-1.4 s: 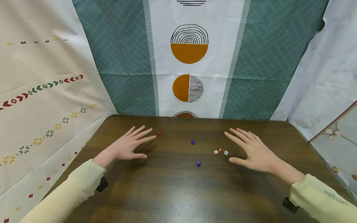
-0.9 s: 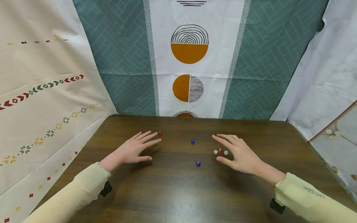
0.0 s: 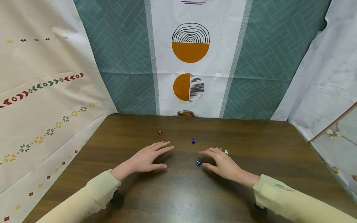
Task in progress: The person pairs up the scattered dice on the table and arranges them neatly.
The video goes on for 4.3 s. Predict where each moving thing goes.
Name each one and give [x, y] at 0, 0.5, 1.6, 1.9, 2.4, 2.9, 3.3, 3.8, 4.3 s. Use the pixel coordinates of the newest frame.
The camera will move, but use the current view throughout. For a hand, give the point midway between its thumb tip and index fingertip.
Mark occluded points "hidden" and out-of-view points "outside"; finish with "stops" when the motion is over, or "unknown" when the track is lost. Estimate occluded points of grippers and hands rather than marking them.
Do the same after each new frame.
blue die: [199, 163] [199, 163] [195, 165] [194, 166] stops
left hand: [168, 157] [175, 162] [186, 165] [187, 166] [190, 168] stops
right hand: [200, 159] [197, 163] [194, 167] [194, 167] [192, 168] [192, 169] [191, 169] [192, 167] [195, 149]

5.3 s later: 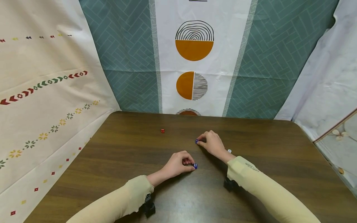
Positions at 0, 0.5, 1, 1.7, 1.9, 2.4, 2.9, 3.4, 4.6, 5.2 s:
blue die: [197, 141] [201, 150] [201, 158] [202, 161] [202, 162] [201, 164] stops
right hand: [196, 142] [199, 151] [200, 159] [201, 163] [201, 164] [200, 166] [200, 167] [200, 167] [200, 168] [217, 153]

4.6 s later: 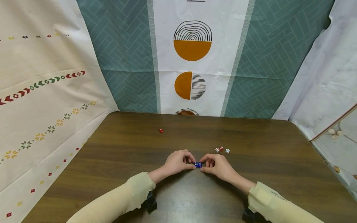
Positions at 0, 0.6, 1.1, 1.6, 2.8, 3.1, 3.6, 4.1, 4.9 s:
white die: [228, 151] [228, 151] [228, 151] [226, 151] [211, 153] [207, 153] [202, 155] [200, 155] [197, 156]
white die: [218, 150] [218, 150] [218, 150] [218, 150] [210, 148] [209, 148] [204, 146] stops
right hand: [199, 167] [215, 153] [226, 150] [226, 153] [210, 155] [206, 155] [201, 156] [199, 157] [196, 158]

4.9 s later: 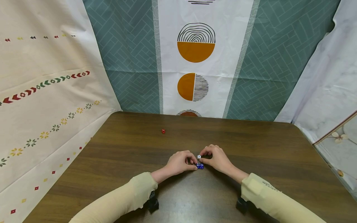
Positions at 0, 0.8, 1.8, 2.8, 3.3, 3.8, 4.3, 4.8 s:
left hand: [196, 167] [196, 167] [193, 164] [196, 159] unknown
right hand: [198, 159] [197, 159] [197, 159] [197, 159] [197, 159] [203, 152] [205, 149] [205, 148]

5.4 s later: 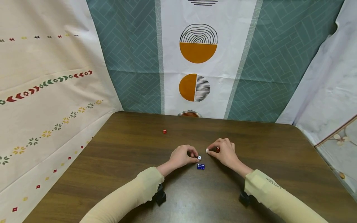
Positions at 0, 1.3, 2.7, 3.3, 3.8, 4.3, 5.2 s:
white die: [208, 151] [204, 157] stops
right hand: [206, 152] [203, 159] [202, 160] [202, 160] [202, 160] [202, 160] [211, 148]

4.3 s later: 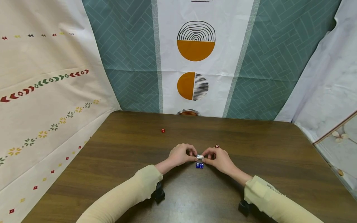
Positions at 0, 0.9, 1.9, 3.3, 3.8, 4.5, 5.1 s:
red die: [217, 146] [217, 146] [217, 146] [210, 147] [206, 148] [203, 149] [201, 151]
right hand: [201, 159] [209, 147] [216, 148] [209, 148] [204, 149] [202, 151] [200, 152]

